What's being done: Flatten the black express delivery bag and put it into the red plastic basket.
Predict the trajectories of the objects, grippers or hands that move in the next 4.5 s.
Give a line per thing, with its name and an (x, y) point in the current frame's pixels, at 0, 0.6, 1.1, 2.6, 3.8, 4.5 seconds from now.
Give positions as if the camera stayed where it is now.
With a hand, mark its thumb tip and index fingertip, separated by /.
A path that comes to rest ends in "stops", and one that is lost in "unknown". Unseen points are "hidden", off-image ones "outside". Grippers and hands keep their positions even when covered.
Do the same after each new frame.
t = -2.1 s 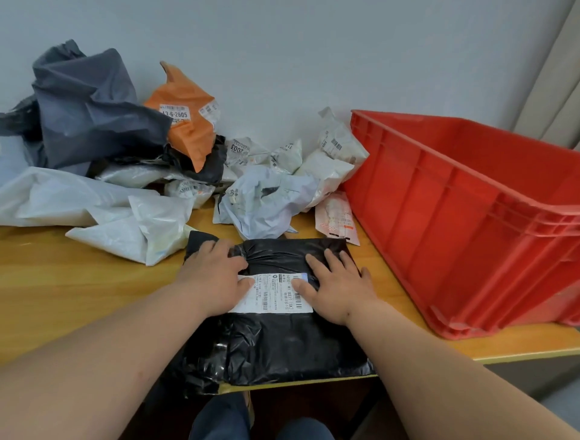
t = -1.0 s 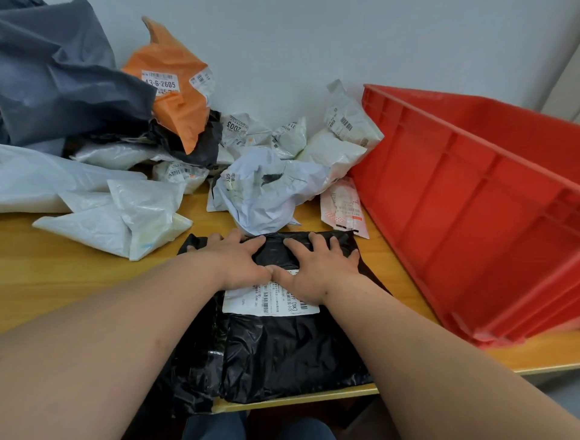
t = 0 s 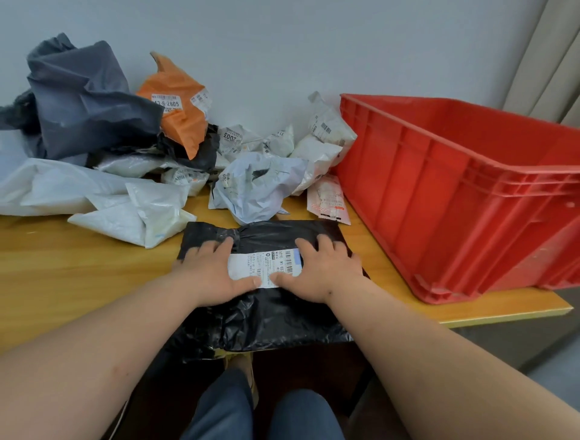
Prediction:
black delivery bag with white label: (261, 292) (263, 282) (259, 274) (258, 280) (267, 295) (267, 295)
light gray delivery bag: (256, 186) (256, 186) (256, 186) (256, 186) (253, 163) (253, 224)
left hand: (261, 279)/(228, 235) (260, 281)/(229, 240) (256, 272)/(228, 235) (244, 264)/(219, 234) (157, 134)/(196, 162) (207, 221)/(212, 213)
right hand: (272, 275)/(298, 238) (268, 279)/(295, 240) (265, 271)/(291, 234) (288, 246)/(298, 227) (306, 156)/(297, 149) (336, 191)/(334, 187)

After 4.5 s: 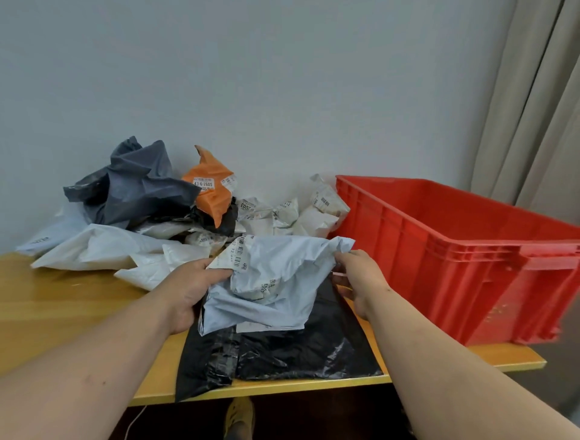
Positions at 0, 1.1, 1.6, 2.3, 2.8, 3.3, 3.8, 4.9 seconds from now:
light gray delivery bag: (270, 279) (272, 275) (272, 257) (277, 266) (278, 267) (263, 312) (264, 275) (276, 248)
left hand: (237, 276)/(240, 270) (242, 248)/(234, 265) (230, 243)/(227, 261) (222, 240)/(226, 254) (222, 274)/(227, 264) (237, 244)/(235, 250) (203, 228)/(205, 232) (225, 228)/(236, 218)
right hand: (335, 254)/(333, 251) (296, 269)/(308, 265) (324, 234)/(294, 254) (335, 267)/(336, 266) (342, 254)/(340, 257) (316, 252)/(312, 254) (315, 270)/(314, 277) (328, 244)/(327, 245)

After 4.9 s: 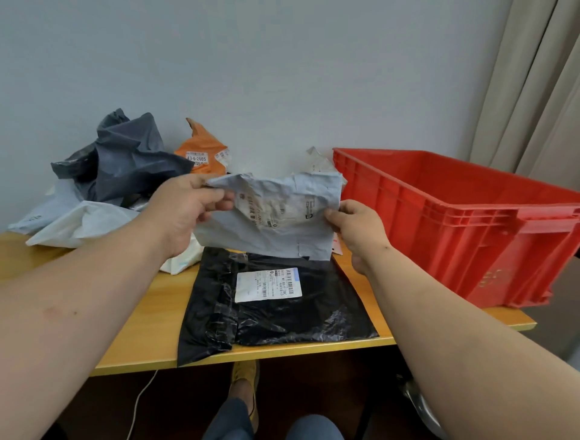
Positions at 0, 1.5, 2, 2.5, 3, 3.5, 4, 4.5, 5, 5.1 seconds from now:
light gray delivery bag: (270, 216) (268, 300) (268, 301) (261, 301) (270, 294) (268, 295) (268, 296) (268, 299) (266, 308) (269, 307)
left hand: (218, 196)/(229, 187) (265, 272)/(261, 251) (266, 274)/(260, 256) (261, 279)/(252, 252) (270, 307)/(255, 275) (271, 312)/(254, 276) (273, 290)/(255, 258) (272, 291)/(256, 263) (280, 297)/(258, 261) (279, 300)/(258, 265)
right hand: (323, 212)/(322, 213) (273, 271)/(283, 250) (272, 271)/(281, 254) (275, 274)/(278, 252) (275, 308)/(286, 276) (275, 308)/(286, 277) (273, 283)/(281, 256) (274, 284)/(280, 262) (272, 288)/(280, 261) (275, 287)/(283, 256)

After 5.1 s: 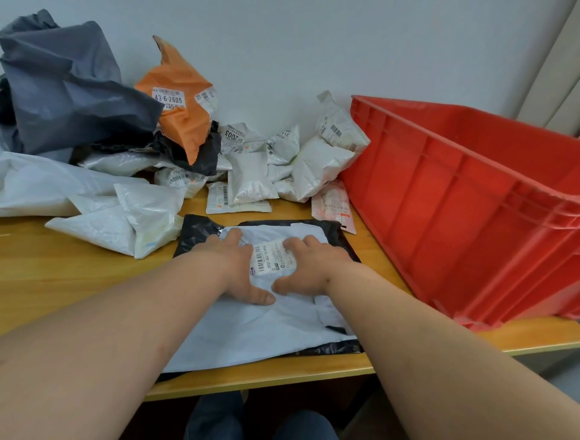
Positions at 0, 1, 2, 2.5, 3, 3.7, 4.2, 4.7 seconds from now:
black delivery bag with white label: (343, 247) (343, 247) (374, 316) (380, 178) outside (558, 142) (480, 201) (480, 201)
light gray delivery bag: (263, 307) (276, 302) (260, 331) (301, 270) hidden outside outside outside
left hand: (276, 301)/(250, 249) (277, 355)/(258, 288) (173, 322)/(162, 310) (174, 230)/(150, 209) outside/(359, 36) (469, 139)/(427, 69) (435, 114)/(422, 105) (333, 138)/(317, 129)
right hand: (272, 283)/(284, 238) (286, 342)/(282, 274) (338, 306)/(345, 302) (374, 219)/(376, 199) (546, 81)/(574, 62) (516, 148)/(517, 166) (468, 162)/(472, 182) (402, 99)/(394, 102)

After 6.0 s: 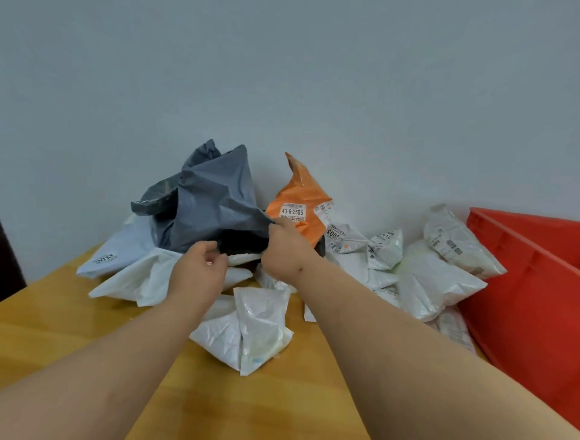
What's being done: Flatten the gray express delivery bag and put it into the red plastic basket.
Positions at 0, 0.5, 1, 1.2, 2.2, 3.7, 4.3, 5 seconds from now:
large dark gray delivery bag: (213, 200) (246, 210) (280, 263) (281, 250) (385, 365) outside outside (322, 434)
left hand: (222, 252)/(214, 239) (173, 229)/(208, 244) (227, 284)/(213, 259) (227, 279)/(207, 265) (394, 403)/(348, 332) (181, 286)/(188, 307) (281, 313)/(276, 276) (274, 290)/(268, 292)
right hand: (272, 248)/(266, 239) (326, 239)/(336, 258) (399, 329)/(395, 325) (412, 346)/(416, 314) (555, 339)/(534, 329) outside (429, 385)/(443, 342) (399, 396)/(410, 363)

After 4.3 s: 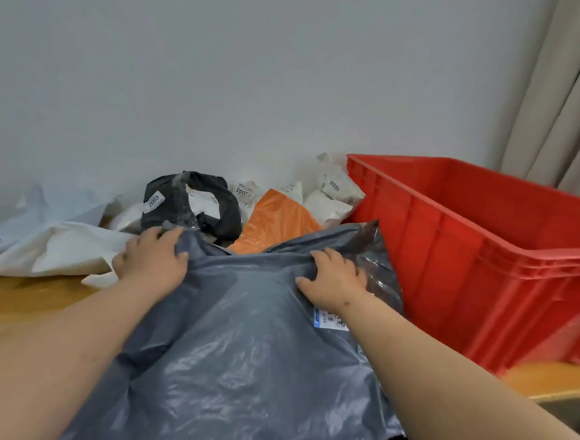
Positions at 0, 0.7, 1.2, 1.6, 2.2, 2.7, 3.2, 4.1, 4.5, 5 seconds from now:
large dark gray delivery bag: (249, 340) (237, 341) (251, 340) (259, 344) (263, 325) (254, 318) (249, 318) (261, 343) (262, 349) (264, 380)
left hand: (181, 251)/(176, 223) (179, 238)/(174, 241) (259, 311)/(239, 278) (250, 352)/(235, 307) (246, 344)/(230, 303) (236, 339)/(205, 300) (252, 350)/(240, 306) (264, 391)/(246, 318) (259, 389)/(242, 316) (265, 380)/(240, 321)
right hand: (296, 276)/(312, 249) (287, 296)/(301, 276) (282, 295)/(299, 274) (269, 362)/(289, 312) (269, 354)/(287, 306) (266, 344)/(285, 300) (259, 351)/(279, 306) (275, 351)/(298, 310) (270, 371)/(291, 323) (268, 371)/(292, 324)

